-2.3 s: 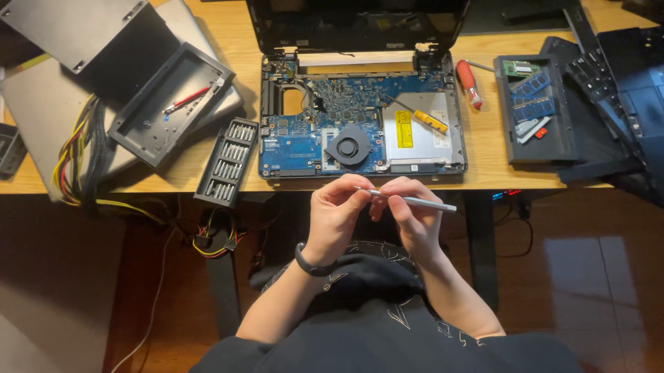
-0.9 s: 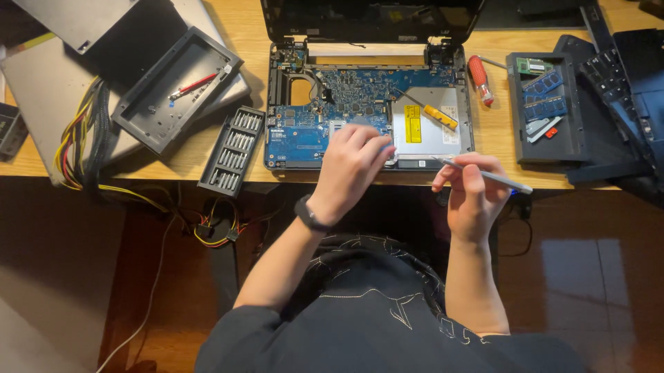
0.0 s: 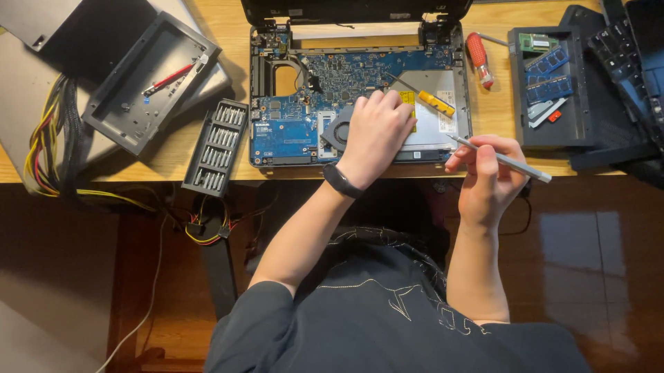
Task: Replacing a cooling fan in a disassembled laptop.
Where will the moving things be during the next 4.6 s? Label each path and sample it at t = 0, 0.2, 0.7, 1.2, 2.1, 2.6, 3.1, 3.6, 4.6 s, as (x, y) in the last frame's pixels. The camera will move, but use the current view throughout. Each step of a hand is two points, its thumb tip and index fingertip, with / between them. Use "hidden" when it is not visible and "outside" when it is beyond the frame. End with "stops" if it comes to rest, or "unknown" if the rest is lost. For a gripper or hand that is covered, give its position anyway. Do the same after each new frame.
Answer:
silver precision screwdriver: (503, 160) (502, 159) (485, 162) (458, 160) (463, 154) (463, 154) (462, 149) (453, 167) (502, 143)
small metal screwdriver bit: (451, 136) (449, 135) (434, 131) (405, 128) (403, 132) (404, 135) (402, 134) (398, 138) (456, 112)
left hand: (412, 121)/(405, 120) (411, 120)/(405, 120) (401, 115)/(412, 117) (388, 123)/(404, 123) (392, 135)/(400, 127) (392, 137)/(399, 130) (388, 138)/(396, 129) (385, 138)/(395, 133) (411, 109)/(406, 112)
right hand: (486, 147)/(478, 142) (485, 147)/(476, 141) (466, 147)/(462, 136) (437, 148)/(433, 134) (438, 143)/(435, 136) (440, 139)/(434, 143) (438, 137)/(434, 140) (419, 148)/(427, 145) (484, 121)/(478, 131)

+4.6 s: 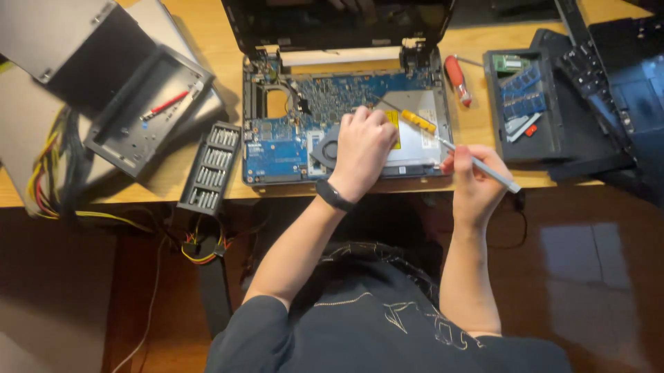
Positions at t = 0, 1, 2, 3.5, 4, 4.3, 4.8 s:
silver precision screwdriver: (480, 166) (426, 183) (381, 181) (378, 184) (385, 187) stops
small metal screwdriver bit: (436, 138) (383, 162) hidden hidden hidden hidden hidden
left hand: (395, 136)/(390, 138) (368, 162)/(378, 155) (180, 202)/(175, 198) (212, 221)/(194, 199) (207, 218)/(199, 198) (202, 213)/(198, 198) (182, 192)/(186, 186)
right hand: (462, 146)/(457, 155) (400, 172)/(392, 166) (355, 174)/(354, 173) (353, 177)/(351, 173) (361, 178)/(355, 176) stops

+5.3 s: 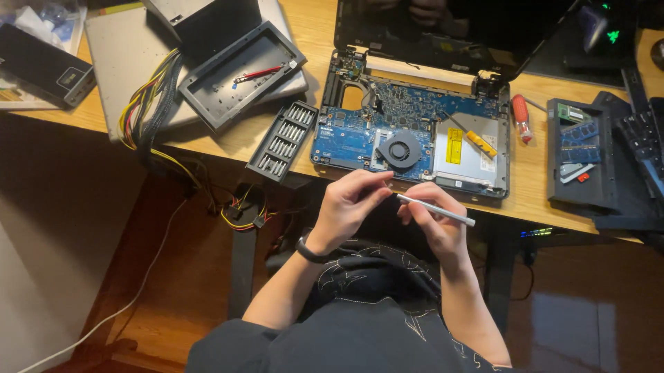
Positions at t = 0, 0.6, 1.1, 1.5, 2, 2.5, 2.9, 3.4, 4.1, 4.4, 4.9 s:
silver precision screwdriver: (436, 209) (440, 212) (436, 212) (440, 213) (439, 212) (437, 202) (445, 209) (556, 199) (533, 193) (509, 197) (479, 194)
small metal screwdriver bit: (391, 188) (400, 201) (397, 205) (397, 205) (402, 195) (458, 192) (504, 189) (565, 185) (533, 184) (479, 162) (440, 164)
left hand: (387, 193)/(390, 177) (394, 207)/(393, 197) (392, 210)/(392, 200) (391, 209)/(395, 199) (397, 200)/(400, 194) (431, 202)/(429, 189) (443, 210)/(440, 197) (434, 175)/(432, 171) (453, 157)/(449, 156) (446, 143)/(455, 149) (418, 154)/(429, 160)
right hand: (412, 205)/(408, 199) (416, 208)/(409, 204) (411, 211)/(406, 207) (417, 212)/(411, 208) (419, 209)/(412, 199) (451, 201)/(432, 201) (458, 203)/(440, 227) (570, 206)/(550, 198) (549, 202)/(529, 196) (497, 186)/(498, 178) (463, 186)/(462, 176)

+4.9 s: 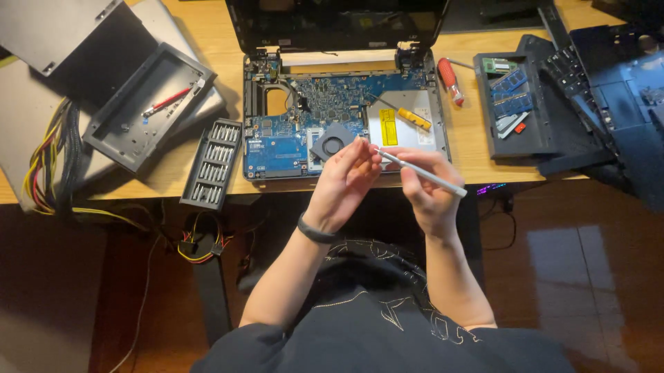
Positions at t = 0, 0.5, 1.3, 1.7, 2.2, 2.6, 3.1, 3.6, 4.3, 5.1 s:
silver precision screwdriver: (422, 172) (421, 180) (427, 183) (421, 180) (418, 184) (417, 191) (418, 189) (420, 187) (431, 184) (434, 177)
small metal screwdriver bit: (377, 150) (374, 159) (373, 169) (369, 167) (367, 166) (367, 167) (367, 168) (367, 168) (380, 164) (384, 156)
left hand: (356, 142)/(368, 145) (355, 149)/(366, 154) (360, 166)/(368, 164) (356, 165)/(368, 165) (354, 165)/(367, 165) (355, 165)/(367, 165) (356, 166)/(366, 164) (357, 168)/(366, 165) (314, 139)/(320, 131) (346, 152)/(327, 130)
right hand: (405, 167)/(401, 157) (403, 175)/(399, 165) (403, 179)/(401, 170) (400, 176)/(398, 167) (396, 181)/(397, 170) (392, 183)/(393, 171) (394, 184)/(396, 172) (394, 183)/(396, 171) (407, 180)/(407, 167) (413, 171)/(414, 160)

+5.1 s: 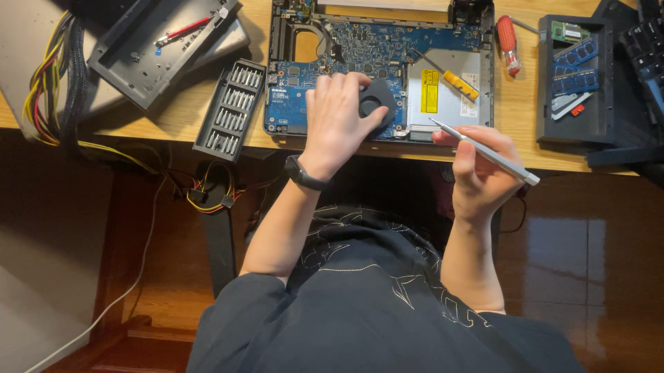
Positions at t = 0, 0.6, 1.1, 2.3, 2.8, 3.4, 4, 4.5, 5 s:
silver precision screwdriver: (488, 152) (478, 152) (460, 150) (484, 162) (487, 161) (487, 160) (488, 163) (446, 148) (441, 147)
black laptop cooling fan: (373, 105) (378, 112) (383, 127) (379, 135) (368, 121) (368, 115) (375, 125) (383, 131) (379, 133)
small metal screwdriver bit: (433, 120) (423, 119) (405, 119) (430, 123) (435, 122) (434, 122) (436, 124) (394, 116) (390, 114)
left hand: (383, 110)/(366, 81) (379, 99)/(378, 102) (378, 115)/(392, 113) (361, 115)/(394, 119) (353, 106)/(381, 119) (352, 106)/(377, 107) (359, 113)/(388, 99) (381, 125)/(383, 104) (384, 129)/(383, 107)
right hand: (464, 142)/(467, 129) (453, 140)/(456, 128) (437, 140)/(440, 126) (463, 151)/(469, 138) (468, 150)/(474, 135) (467, 150)/(472, 137) (468, 152)/(475, 140) (420, 137)/(424, 124) (416, 135)/(420, 123)

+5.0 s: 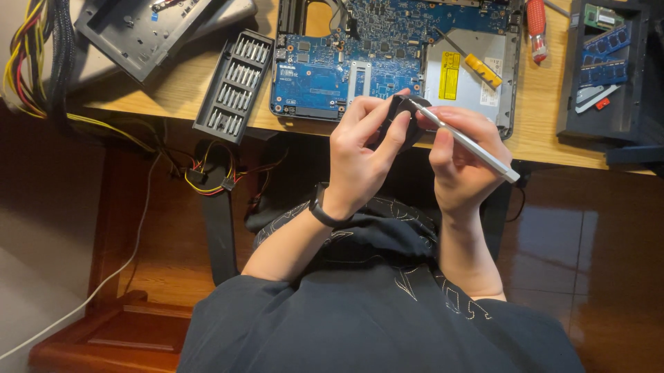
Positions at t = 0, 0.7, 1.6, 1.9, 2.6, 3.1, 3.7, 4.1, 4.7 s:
silver precision screwdriver: (466, 141) (469, 140) (464, 136) (458, 141) (455, 138) (452, 136) (450, 139) (451, 143) (451, 145)
black laptop cooling fan: (399, 121) (393, 122) (388, 122) (386, 122) (384, 123) (383, 123) (388, 125) (390, 126) (401, 122)
small metal screwdriver bit: (413, 102) (414, 104) (408, 103) (407, 104) (403, 104) (402, 103) (408, 107) (410, 113) (417, 117)
right hand: (440, 126)/(445, 113) (444, 129)/(449, 121) (442, 135)/(460, 124) (446, 136)/(455, 127) (448, 140)/(464, 131) (450, 138)/(456, 130) (440, 142)/(453, 130) (441, 142)/(452, 129) (440, 139)/(447, 133)

